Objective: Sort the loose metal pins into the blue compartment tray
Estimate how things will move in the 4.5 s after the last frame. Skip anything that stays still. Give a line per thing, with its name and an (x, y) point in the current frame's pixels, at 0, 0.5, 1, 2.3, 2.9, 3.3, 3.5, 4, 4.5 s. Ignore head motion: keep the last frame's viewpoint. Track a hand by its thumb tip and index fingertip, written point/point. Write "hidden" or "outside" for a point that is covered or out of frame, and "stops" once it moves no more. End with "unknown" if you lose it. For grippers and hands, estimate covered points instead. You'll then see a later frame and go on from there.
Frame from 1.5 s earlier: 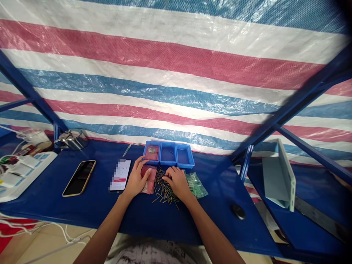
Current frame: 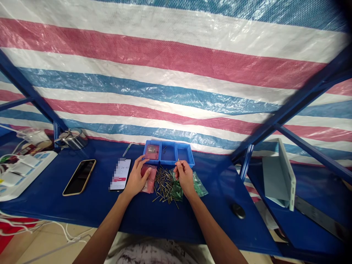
thin metal pin: (179, 161) (175, 166) (171, 167) (173, 164) stops
right hand: (178, 162)/(176, 165) (173, 164)/(176, 166) (170, 167)/(169, 168) (174, 165)/(171, 167) (173, 165)/(172, 166) (172, 166)/(173, 167) (175, 163)/(172, 165) (172, 165)/(176, 168) (173, 165)/(173, 166)

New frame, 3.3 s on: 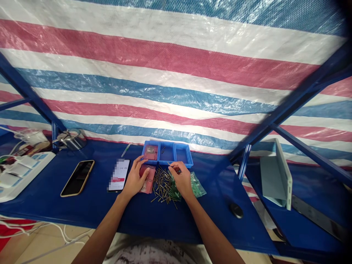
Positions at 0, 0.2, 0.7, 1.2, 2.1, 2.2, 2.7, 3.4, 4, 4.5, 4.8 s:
right hand: (170, 167)/(171, 167) (173, 164)/(171, 165) (171, 166)/(175, 169) (172, 165)/(172, 167) (171, 165)/(170, 165) (171, 165)/(170, 165) (170, 168)/(167, 168) (173, 163)/(173, 170) (172, 164)/(170, 165) (164, 174)/(166, 174) (165, 174)/(165, 177)

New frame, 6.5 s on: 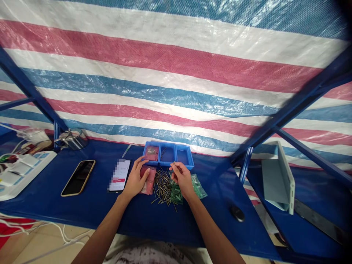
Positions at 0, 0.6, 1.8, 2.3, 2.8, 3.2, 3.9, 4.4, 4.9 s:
right hand: (173, 165)/(172, 166) (173, 168)/(171, 172) (174, 164)/(172, 171) (174, 164)/(172, 169) (172, 169)/(170, 172) (170, 173)/(170, 174) (179, 164)/(179, 165) (176, 165)/(173, 168) (175, 165)/(172, 166)

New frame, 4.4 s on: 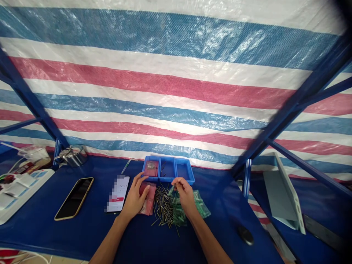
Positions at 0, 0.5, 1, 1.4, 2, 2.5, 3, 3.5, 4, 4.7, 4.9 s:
small green plastic packet: (172, 188) (170, 183) (172, 186) (170, 181) (171, 183) (169, 181) (171, 187) (169, 181) (169, 186) stops
right hand: (176, 181)/(173, 185) (175, 182)/(172, 183) (175, 181)/(176, 183) (173, 184)/(173, 179) (175, 182)/(177, 180) (171, 188)/(172, 179) (173, 183)/(173, 187) (172, 185)/(171, 182) (172, 184)/(174, 189) (170, 191)/(169, 180) (170, 188)/(170, 183)

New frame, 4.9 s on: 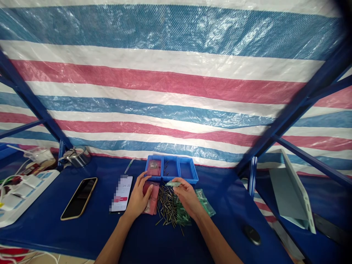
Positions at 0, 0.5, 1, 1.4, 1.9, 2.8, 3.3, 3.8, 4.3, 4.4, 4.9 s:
small green plastic packet: (173, 184) (173, 182) (177, 178) (178, 180) (177, 187) (182, 168) (185, 167) stops
right hand: (174, 188)/(174, 182) (177, 182)/(176, 179) (180, 184)/(178, 176) (181, 179)/(180, 181) (180, 182)/(175, 181) (179, 184)/(178, 172) (182, 179)/(179, 173) (173, 191)/(176, 193) (171, 191)/(176, 193) stops

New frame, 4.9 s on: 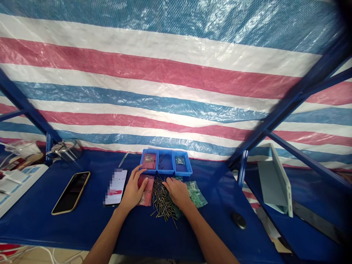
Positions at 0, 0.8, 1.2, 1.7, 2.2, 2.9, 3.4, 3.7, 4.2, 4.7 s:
small green plastic packet: hidden hidden hidden (167, 182) (168, 176) (173, 175) stops
right hand: (165, 182)/(168, 185) (172, 177)/(173, 182) (176, 183)/(171, 182) (170, 184)/(164, 180) (172, 177)/(168, 173) (173, 174)/(179, 174) (175, 176)/(174, 167) (171, 178)/(172, 169) (175, 172)/(178, 180) (174, 176)/(171, 169)

